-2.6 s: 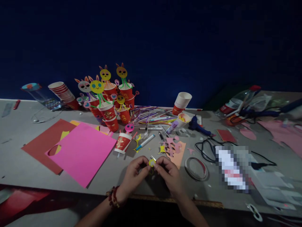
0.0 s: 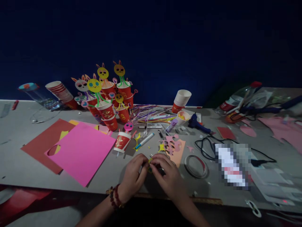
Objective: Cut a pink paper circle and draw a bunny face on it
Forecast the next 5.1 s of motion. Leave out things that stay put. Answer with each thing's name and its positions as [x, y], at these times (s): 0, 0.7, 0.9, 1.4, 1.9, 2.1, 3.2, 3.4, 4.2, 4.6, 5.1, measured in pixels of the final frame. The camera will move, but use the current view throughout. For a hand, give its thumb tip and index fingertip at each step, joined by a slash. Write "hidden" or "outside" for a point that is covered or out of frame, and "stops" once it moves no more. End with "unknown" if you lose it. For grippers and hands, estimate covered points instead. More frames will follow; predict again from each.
small yellow paper circle with blue heart: [150, 160] [150, 161] [150, 161] [150, 161] [150, 162] [149, 162] [152, 166] [152, 164] stops
left hand: [147, 164]/[149, 167] [147, 164]/[149, 167] [147, 163]/[148, 168] [147, 163]/[148, 167] [147, 163]/[148, 168] [147, 162]/[148, 168] [150, 164]/[149, 170] [153, 166]/[150, 169] [150, 164]/[149, 171] [148, 165]/[150, 169] [148, 167]/[150, 170]

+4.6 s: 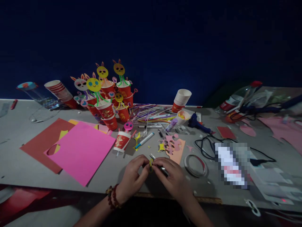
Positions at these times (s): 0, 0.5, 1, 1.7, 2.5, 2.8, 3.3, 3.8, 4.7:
red paper cup with pink bunny face: [122, 141] [122, 141] [122, 141] [122, 141] [122, 141] [122, 141] [122, 141] [122, 141] [141, 161]
small yellow paper circle with blue heart: [151, 163] [150, 164] [150, 165] [150, 166] [151, 166] [151, 168] [152, 167] [152, 162] [148, 156]
left hand: [148, 164]/[150, 169] [148, 166]/[150, 169] [147, 167]/[150, 170] [148, 166]/[149, 170] [149, 165]/[149, 169] [148, 168]/[147, 172] [150, 165]/[148, 169] [130, 148]/[131, 148] [147, 166]/[139, 142]
right hand: [155, 166]/[152, 166] [155, 167]/[151, 167] [154, 167]/[150, 167] [155, 167]/[152, 169] [157, 166]/[155, 167] [155, 166]/[155, 170] [153, 164]/[156, 166] [155, 162]/[156, 166] [154, 158]/[153, 161]

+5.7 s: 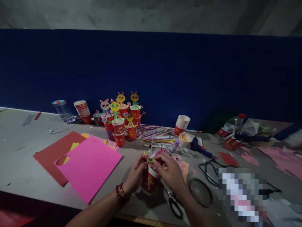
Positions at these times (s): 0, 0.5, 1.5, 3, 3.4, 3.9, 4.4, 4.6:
small yellow paper circle with blue heart: [151, 160] [148, 154] [144, 155] [140, 154] stops
left hand: [149, 162]/[148, 161] [148, 160]/[147, 159] [146, 158]/[148, 159] [142, 155]/[143, 159] [144, 156]/[143, 156] [142, 157]/[142, 159] stops
right hand: [154, 159]/[154, 164] [151, 154]/[151, 159] [148, 156]/[148, 159] [151, 179]/[154, 169] [152, 178]/[156, 167] stops

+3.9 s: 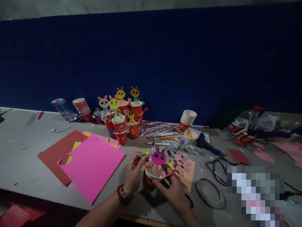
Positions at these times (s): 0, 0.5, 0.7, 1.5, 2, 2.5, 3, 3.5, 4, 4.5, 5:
red paper cup with pink bunny face: [152, 177] [152, 176] [153, 175] [154, 175] [145, 174] [131, 171] [128, 170] stops
small yellow paper circle with blue heart: [143, 154] [143, 155] [144, 154] [146, 153] [141, 149] [129, 155] stops
left hand: [145, 157]/[144, 159] [144, 157]/[145, 159] [143, 157]/[144, 157] [148, 160]/[148, 154] [148, 167]/[147, 157] [132, 163]/[129, 155] [158, 202]/[160, 186] [159, 193]/[158, 196] [157, 193]/[157, 197] [155, 192]/[156, 198] [155, 193]/[156, 199]
right hand: [156, 180]/[160, 166] [155, 179]/[159, 166] [156, 179]/[160, 166] [157, 178]/[161, 166] [163, 189]/[161, 184] [165, 194]/[161, 192] [169, 191]/[165, 193] [168, 197]/[163, 198] [163, 193]/[162, 195] [162, 194]/[160, 194] [163, 192]/[160, 193]

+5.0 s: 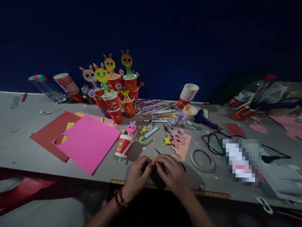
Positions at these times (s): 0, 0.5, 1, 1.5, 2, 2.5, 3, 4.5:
right hand: [158, 163]/[155, 163] [157, 163]/[154, 163] [157, 163]/[154, 164] [157, 163]/[154, 163] [156, 164]/[154, 164] [157, 163]/[154, 164] [156, 163]/[154, 165] [164, 160]/[159, 156]

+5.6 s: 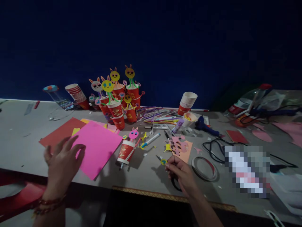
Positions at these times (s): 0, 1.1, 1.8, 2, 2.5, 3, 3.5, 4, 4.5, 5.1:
red paper cup with pink bunny face: [126, 152] [126, 152] [126, 152] [128, 153] [140, 158] [151, 147] [153, 153] stops
small yellow paper circle with blue heart: [125, 137] [125, 137] [125, 137] [124, 138] [127, 139] [137, 131] [139, 137] stops
small yellow paper circle with blue heart: [163, 161] [156, 170] [158, 169] [159, 163] [165, 156] [172, 136] [169, 137] stops
left hand: [89, 149]/[87, 148] [154, 170]/[154, 174] [133, 155]/[132, 150] [126, 148]/[120, 139] [144, 161]/[136, 144] [155, 150]/[149, 135] [157, 154]/[150, 139] stops
right hand: [166, 162]/[169, 166] [161, 168]/[161, 170] [161, 166]/[164, 171] [163, 162]/[164, 166] [169, 155]/[169, 157] [176, 137]/[177, 139] [173, 136]/[173, 140] [170, 136]/[170, 139] stops

